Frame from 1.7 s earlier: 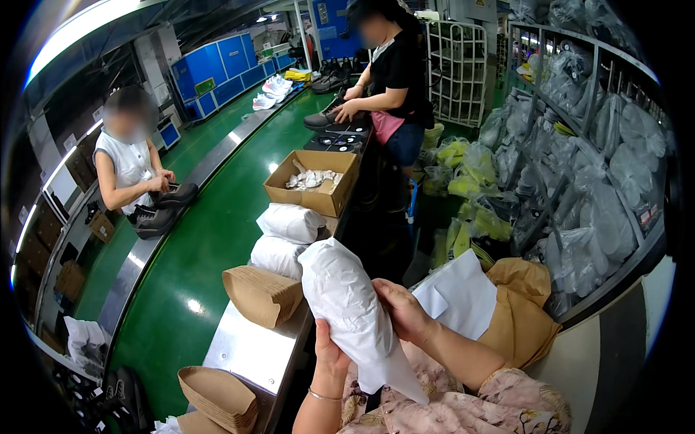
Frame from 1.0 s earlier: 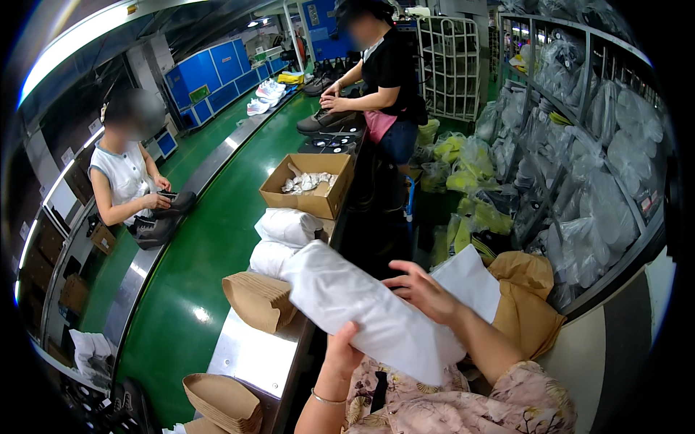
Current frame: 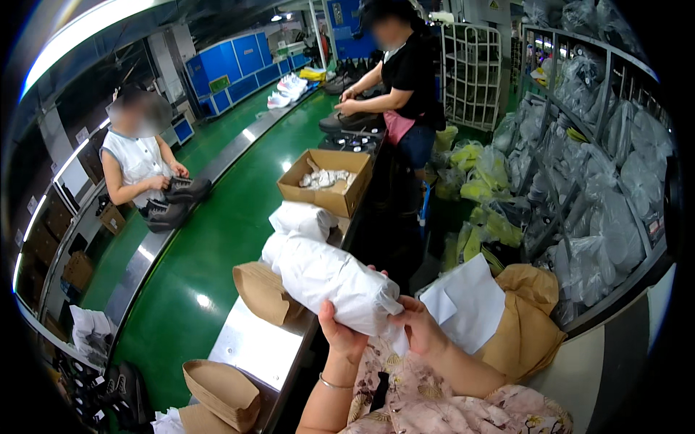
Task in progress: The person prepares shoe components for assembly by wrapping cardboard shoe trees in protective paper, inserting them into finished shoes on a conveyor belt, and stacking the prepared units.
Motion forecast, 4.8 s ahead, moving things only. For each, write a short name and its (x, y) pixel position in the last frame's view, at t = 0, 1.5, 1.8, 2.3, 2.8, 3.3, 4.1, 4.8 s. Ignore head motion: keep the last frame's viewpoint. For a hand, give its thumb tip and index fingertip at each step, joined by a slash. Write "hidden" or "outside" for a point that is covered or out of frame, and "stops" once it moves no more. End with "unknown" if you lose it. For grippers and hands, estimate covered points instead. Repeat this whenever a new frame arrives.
shoe tree wrapped in white paper: (335, 282) (338, 291) (356, 303) (361, 281) (377, 336) (302, 220) (285, 251) (288, 250)
left hand: (323, 298)/(356, 265) (369, 310)/(361, 287) (367, 325)/(373, 294) (388, 304)/(375, 283) (330, 302)/(340, 306) (218, 224)/(229, 230) (273, 248)/(268, 250) (214, 254)/(205, 254)
right hand: (391, 315)/(386, 296) (421, 287)/(397, 289) (443, 304)/(416, 277) (400, 324)/(434, 264) (405, 363)/(433, 321) (323, 244)/(350, 210) (289, 271)/(305, 241) (287, 258)/(284, 244)

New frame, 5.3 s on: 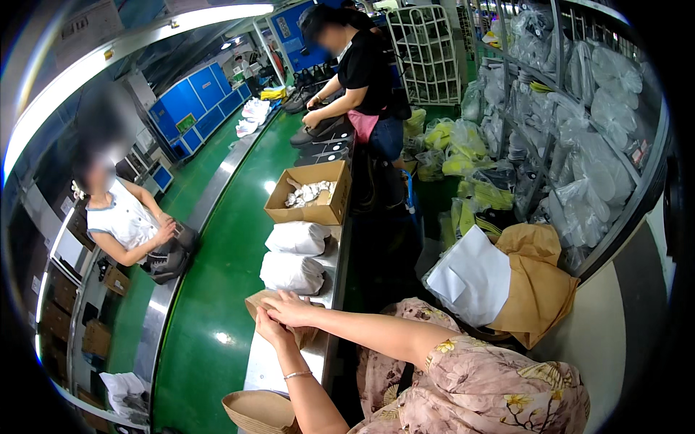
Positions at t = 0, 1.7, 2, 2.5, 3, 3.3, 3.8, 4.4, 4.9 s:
brown cardboard shoe tree: (278, 315) (404, 307) (413, 294) (398, 270) (346, 247) (336, 252) hidden hidden hidden
white wrapping paper sheet: (471, 277) (471, 277) (467, 269) (473, 250) (395, 258) (368, 314) (367, 325) (352, 257) (344, 297)
left hand: (257, 306)/(267, 303) (387, 306)/(396, 305) (398, 292)/(405, 292) (390, 275)/(393, 282) (359, 274)/(361, 266) (356, 294)/(356, 276) (357, 294)/(367, 280) (338, 292)/(348, 262) (334, 297)/(353, 271)
right hand: (267, 312)/(264, 301) (468, 287)/(470, 283) (468, 288)/(469, 287) (497, 257)/(490, 245) (384, 271)/(388, 270) (342, 279)/(346, 237) (345, 284)/(345, 237) (327, 265)/(333, 221) (385, 253)/(377, 253)

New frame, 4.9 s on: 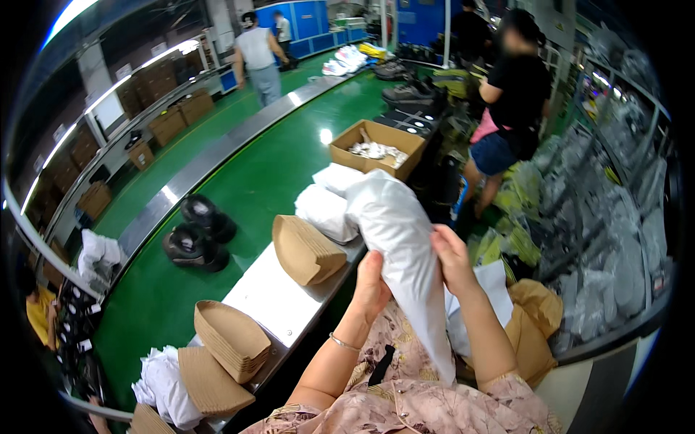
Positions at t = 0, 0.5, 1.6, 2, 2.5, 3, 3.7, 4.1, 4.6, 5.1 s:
white wrapping paper sheet: (402, 250) (409, 252) (375, 247) (365, 245) (359, 241) (385, 250) (395, 245) (401, 256) (363, 179) (346, 187)
right hand: (436, 235)/(426, 231) (452, 247)/(435, 248) (418, 277)/(427, 271) (414, 269)/(413, 267) (429, 257)/(417, 244) (431, 259)/(411, 256) (409, 283)/(443, 248) (426, 292)/(438, 263) (375, 193)/(394, 169) (351, 200)/(366, 177)

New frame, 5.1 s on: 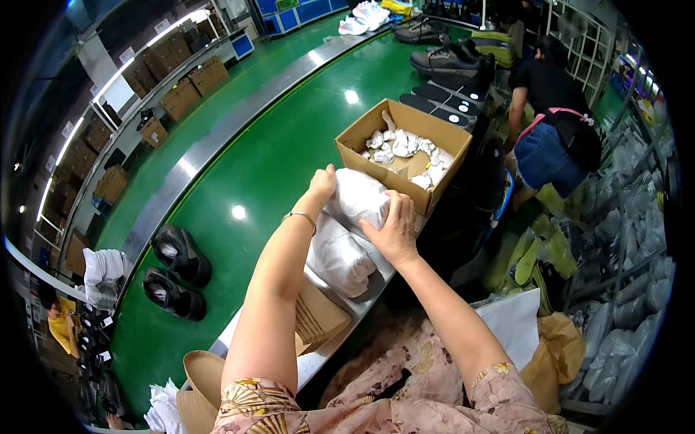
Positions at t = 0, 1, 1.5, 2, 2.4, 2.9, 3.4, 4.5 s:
brown cardboard shoe tree: (203, 374) (203, 374) (220, 369) (218, 364) (282, 361) (421, 357) (423, 344) (433, 355)
left hand: (330, 166)/(329, 181) (218, 371)/(202, 358) (214, 375)/(203, 361) (206, 372)/(198, 357) (206, 387)/(204, 363) (386, 352)/(400, 345) (391, 337)/(403, 340) (405, 345)/(413, 348)
right hand: (366, 223)/(389, 193) (288, 371)/(281, 367) (226, 379)/(232, 381) (228, 383)/(233, 381) (323, 362)/(310, 357) (499, 345)/(497, 340) (482, 329)/(495, 323) (510, 350)/(511, 350)

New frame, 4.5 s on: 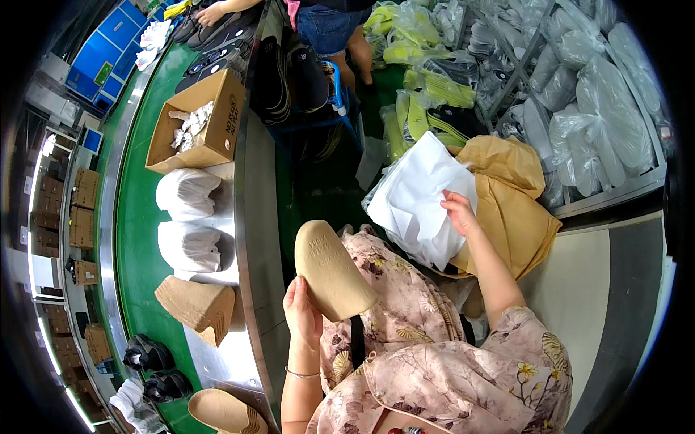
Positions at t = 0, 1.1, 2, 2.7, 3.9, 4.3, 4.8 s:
brown cardboard shoe tree: (332, 270) (211, 298) (179, 293) (173, 268) hidden hidden hidden
white wrapping paper sheet: (426, 201) (267, 254) (291, 257) (278, 258) (314, 292) (311, 310) (278, 278)
left hand: (298, 279)/(310, 276) (242, 295)/(244, 283) (221, 293)/(225, 270) (214, 283)/(220, 274) (199, 272)/(192, 262) (230, 262)/(242, 263) (248, 287)/(248, 260)
right hand: (442, 204)/(443, 203) (244, 274)/(228, 262) (259, 285)/(230, 211) (234, 224)/(238, 200) (286, 274)/(298, 260) (284, 302)/(288, 281) (249, 272)/(260, 261)

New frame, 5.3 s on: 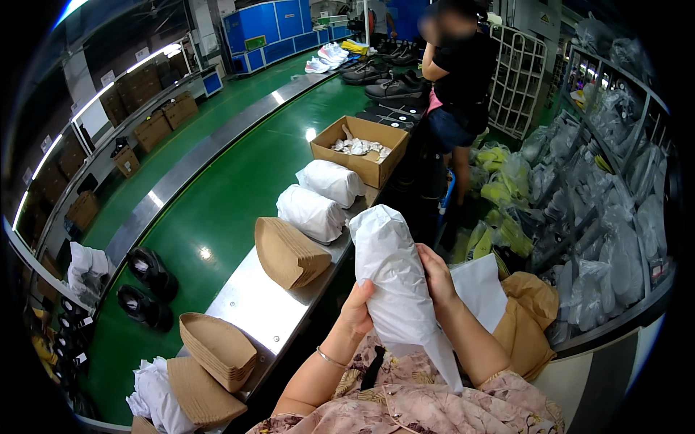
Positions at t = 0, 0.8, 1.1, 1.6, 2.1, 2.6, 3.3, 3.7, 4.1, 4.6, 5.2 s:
white wrapping paper sheet: (393, 280) (376, 270) (358, 248) (348, 246) (354, 243) (354, 251) (368, 255) (369, 257) (386, 248) (394, 267) (326, 210)
left hand: (368, 281)/(392, 263) (360, 271)/(374, 257) (356, 254)/(371, 243) (325, 244)/(344, 226) (318, 250)/(347, 224) (335, 255)/(349, 228) (388, 284)/(378, 250) (386, 282)/(379, 251) (390, 263)/(384, 247) (353, 242)/(346, 235) (274, 160)/(290, 160)
right hand: (421, 248)/(405, 246) (424, 247)/(412, 225) (405, 302)/(423, 231) (405, 265)/(416, 239) (390, 272)/(388, 259) (419, 262)/(397, 247) (423, 261)/(406, 254) (436, 257)/(416, 253) (410, 283)/(447, 244) (412, 298)/(445, 265) (341, 248)/(377, 195)

